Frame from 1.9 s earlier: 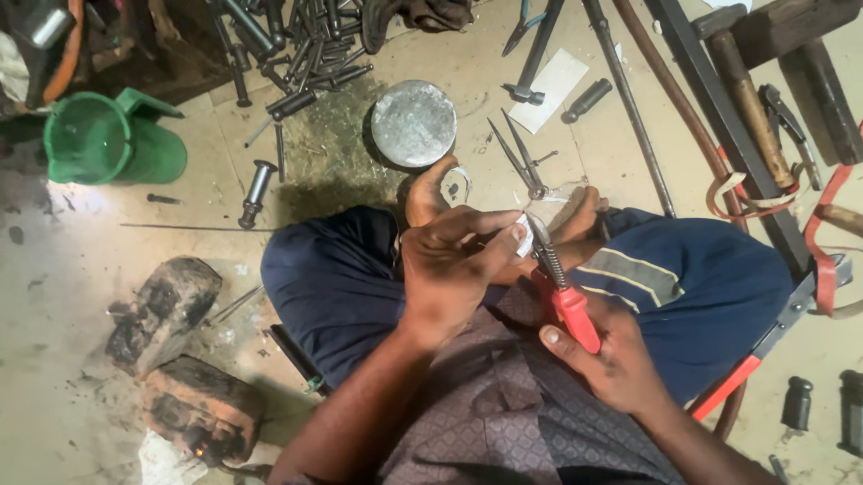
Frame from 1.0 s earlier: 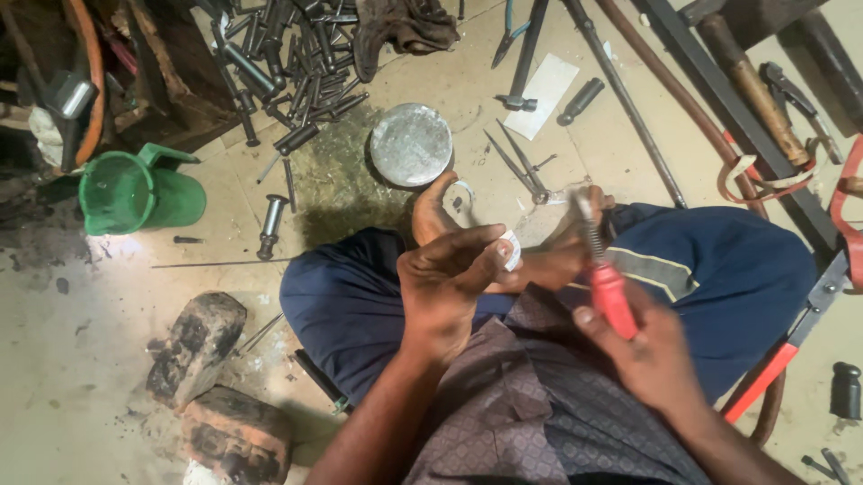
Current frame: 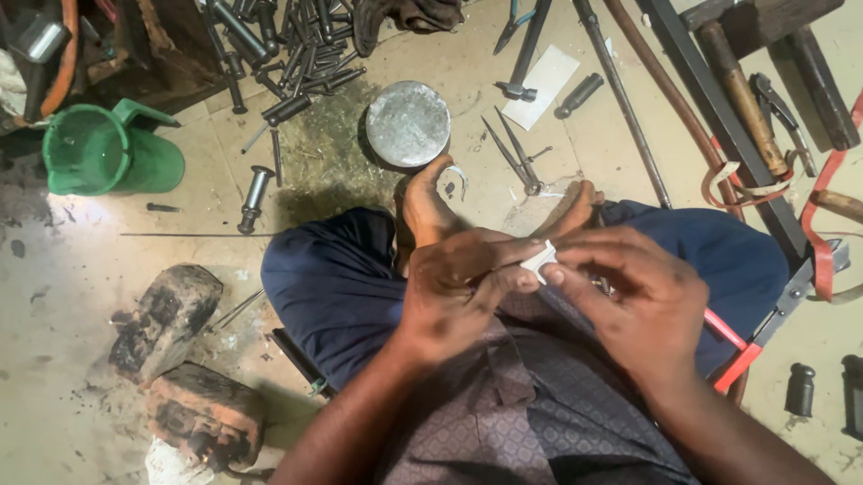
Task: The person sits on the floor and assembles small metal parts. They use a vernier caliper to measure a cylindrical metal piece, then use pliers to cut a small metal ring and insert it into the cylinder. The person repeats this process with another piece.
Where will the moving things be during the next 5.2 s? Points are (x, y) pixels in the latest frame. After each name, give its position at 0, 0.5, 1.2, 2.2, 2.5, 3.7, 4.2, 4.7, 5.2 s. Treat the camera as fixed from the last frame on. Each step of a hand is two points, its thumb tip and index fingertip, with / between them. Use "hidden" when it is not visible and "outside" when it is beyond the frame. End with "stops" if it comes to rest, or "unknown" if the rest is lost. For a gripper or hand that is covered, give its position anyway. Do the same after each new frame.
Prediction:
small silvery sheet-metal piece: (539, 261) (550, 272) (549, 271) (532, 257) (545, 264) (550, 266) (549, 272) (546, 288) (544, 274)
left hand: (530, 267)/(537, 251) (534, 272)/(529, 224) (535, 270)/(538, 255) (531, 273)/(529, 243) (530, 275)/(534, 242) (538, 281)/(536, 253) (542, 285)/(535, 260) (532, 295)/(539, 271) (527, 296)/(520, 259)
right hand: (553, 271)/(563, 245) (570, 272)/(577, 253) (561, 274)/(560, 250) (551, 272)/(550, 247) (555, 278)/(555, 248) (559, 274)/(563, 251) (563, 280)/(565, 263) (565, 286)/(566, 275) (557, 286)/(562, 277)

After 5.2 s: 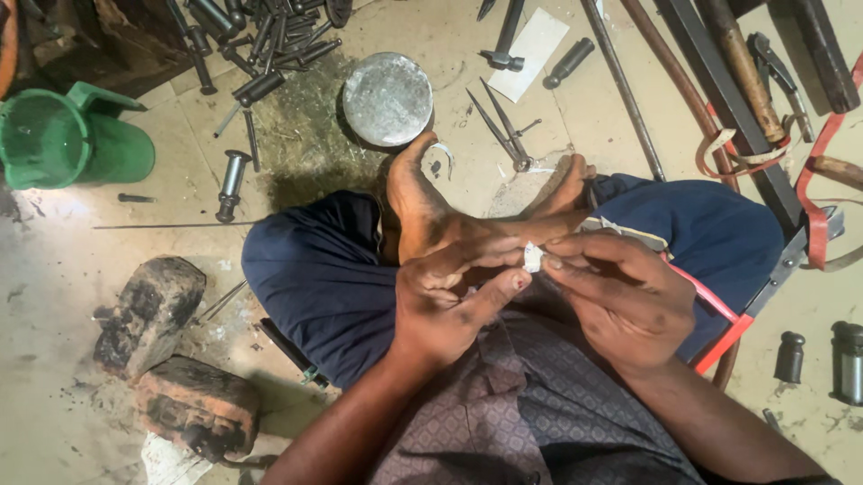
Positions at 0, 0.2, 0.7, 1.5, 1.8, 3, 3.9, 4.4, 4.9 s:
small silvery sheet-metal piece: (533, 257) (527, 252) (534, 263) (534, 261) (536, 255) (585, 244) (495, 274) (494, 281) (491, 285)
left hand: (515, 281)/(507, 243) (511, 275)/(507, 243) (520, 277)/(520, 250) (525, 285)/(518, 246) (522, 281)/(509, 222) (412, 277)/(400, 257) (489, 301)/(486, 255) (490, 303)/(491, 261) (491, 304)/(491, 261)
right hand: (546, 269)/(551, 261) (540, 276)/(543, 258) (545, 271)/(548, 251) (549, 263)/(552, 246) (553, 258)/(553, 240) (596, 248)/(593, 231) (524, 281)/(512, 258) (523, 287)/(512, 264) (518, 297)/(506, 271)

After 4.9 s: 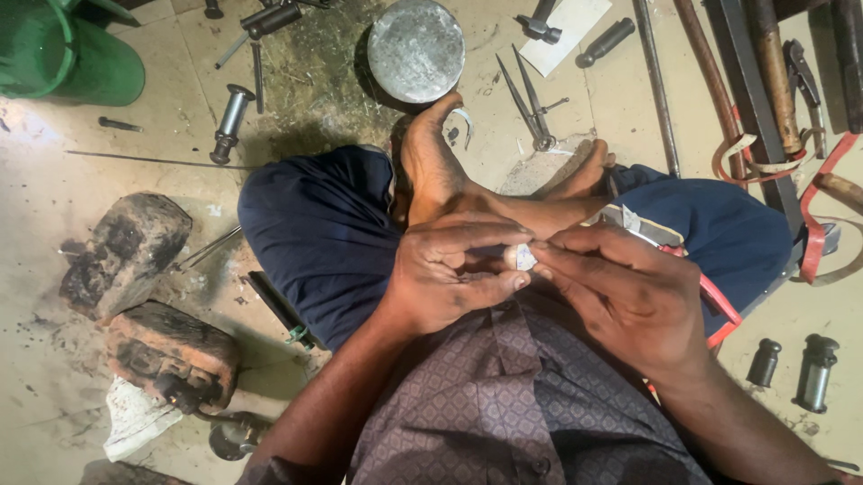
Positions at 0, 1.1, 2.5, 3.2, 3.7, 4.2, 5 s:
small silvery sheet-metal piece: (520, 257) (467, 229) (524, 284) (506, 239) (499, 214) (497, 206) (508, 224)
left hand: (518, 278)/(523, 233) (464, 257)/(456, 218) (518, 303)/(523, 264) (503, 259)/(511, 211) (503, 235)/(501, 189) (501, 227)/(493, 183) (507, 241)/(502, 193)
right hand: (547, 272)/(541, 244) (587, 245)/(599, 196) (562, 331)/(550, 286) (608, 250)/(628, 209) (587, 247)/(602, 211) (547, 238)/(553, 199) (529, 232)/(530, 206)

